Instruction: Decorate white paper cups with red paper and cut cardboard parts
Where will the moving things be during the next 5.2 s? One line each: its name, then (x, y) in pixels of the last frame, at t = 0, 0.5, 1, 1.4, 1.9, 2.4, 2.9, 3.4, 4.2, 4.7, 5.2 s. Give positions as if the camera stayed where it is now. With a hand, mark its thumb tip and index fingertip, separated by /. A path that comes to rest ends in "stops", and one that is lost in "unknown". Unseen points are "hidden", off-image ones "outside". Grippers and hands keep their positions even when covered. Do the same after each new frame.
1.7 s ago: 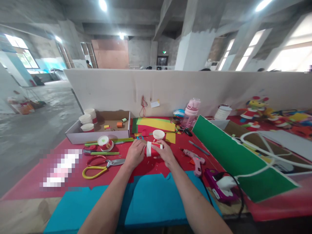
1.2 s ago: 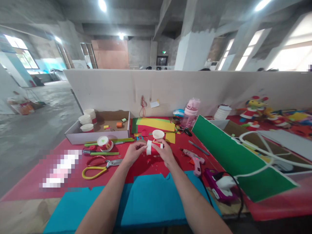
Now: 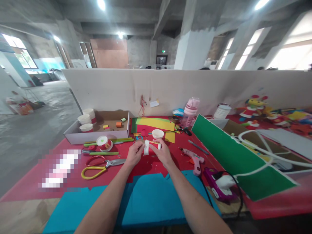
left hand: (146, 145)/(143, 151) (144, 142)/(144, 144) (146, 145)/(146, 148) (143, 147)/(146, 148) (144, 143)/(145, 145) (145, 145)/(144, 147) (144, 147)/(144, 147) (144, 143)/(145, 146) (145, 143)/(145, 146) (143, 142)/(143, 146) (146, 145)/(147, 145)

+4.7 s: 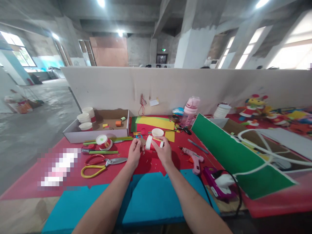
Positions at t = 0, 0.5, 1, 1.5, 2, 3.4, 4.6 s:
red and white paper cup: (154, 144) (154, 144) (154, 145) (153, 144) (149, 145) (146, 147) (147, 148)
left hand: (143, 141)/(142, 145) (146, 144)/(147, 144) (144, 146)/(147, 149) (138, 142)/(141, 141) (152, 152)/(148, 137) (147, 153)/(145, 141) (146, 144)/(147, 136)
right hand: (153, 141)/(156, 139) (153, 141)/(156, 139) (153, 143)/(155, 140) (157, 139)/(156, 139) (155, 139)/(150, 143) (153, 141)/(150, 146) (151, 144)/(149, 143)

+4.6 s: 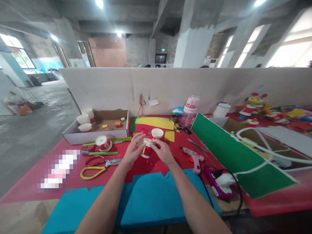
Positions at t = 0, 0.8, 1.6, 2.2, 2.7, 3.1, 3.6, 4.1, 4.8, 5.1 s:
red and white paper cup: (147, 148) (145, 153) (145, 150) (144, 146) (142, 143) (142, 143) (143, 143) (144, 143) (145, 153) (144, 153)
left hand: (146, 144)/(146, 136) (146, 147)/(143, 148) (145, 144)/(146, 145) (147, 145)/(148, 147) (146, 145)/(148, 146) (147, 147)/(151, 148) (147, 145)/(149, 146) (147, 146)/(149, 147) (141, 143)/(142, 143) (145, 145)/(145, 146)

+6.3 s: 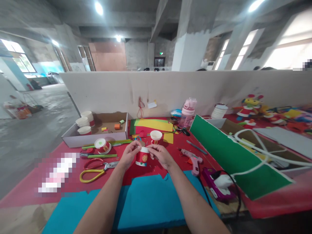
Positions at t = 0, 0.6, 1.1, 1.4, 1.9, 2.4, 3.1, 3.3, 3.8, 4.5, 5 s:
right hand: (148, 148)/(145, 148) (148, 149)/(148, 151) (146, 149)/(145, 149) (146, 150)/(147, 150) (146, 151)/(148, 152) (149, 146)/(147, 146) (145, 152)/(147, 152) (150, 145)/(150, 147) (146, 151)/(146, 152) (147, 152)/(148, 153) (154, 143)/(156, 142)

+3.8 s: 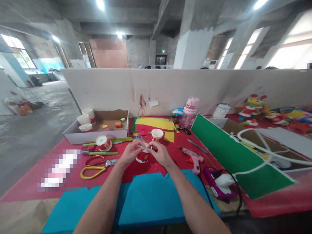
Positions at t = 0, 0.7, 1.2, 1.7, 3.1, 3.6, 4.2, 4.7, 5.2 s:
red and white paper cup: (143, 155) (142, 156) (143, 150) (147, 150) (151, 149) (150, 150) (149, 147) (150, 150) (150, 155)
left hand: (145, 147)/(144, 148) (146, 149)/(146, 149) (139, 142)/(138, 143) (140, 142)/(138, 143) (148, 147)/(147, 148) (147, 145)/(146, 150) (140, 141)/(141, 140) (145, 147)/(145, 149) (146, 149)/(145, 152)
right hand: (147, 149)/(148, 150) (148, 150)/(149, 151) (156, 141)/(157, 140) (150, 143)/(145, 144) (146, 153)/(150, 139) (145, 154)/(148, 139) (143, 151)/(149, 137) (144, 154)/(147, 145) (144, 159)/(146, 151)

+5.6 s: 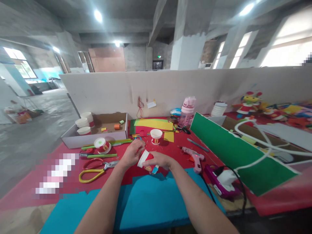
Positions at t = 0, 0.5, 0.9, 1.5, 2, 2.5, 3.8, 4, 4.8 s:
red and white paper cup: (148, 162) (150, 146) (149, 148) (148, 151) (147, 149) (147, 151) stops
left hand: (144, 147)/(144, 151) (139, 141)/(141, 140) (144, 144)/(144, 147) (145, 146)/(145, 149) (142, 142)/(143, 141) (143, 144)/(143, 148) (145, 146)/(145, 149) (144, 146)/(146, 149) (145, 146)/(144, 147)
right hand: (143, 165)/(142, 161) (146, 151)/(149, 135) (151, 143)/(150, 138) (146, 148)/(147, 150) (149, 145)/(147, 145) (150, 146)/(149, 143) (149, 146)/(149, 149) (150, 147)/(148, 148) (148, 147)/(149, 146)

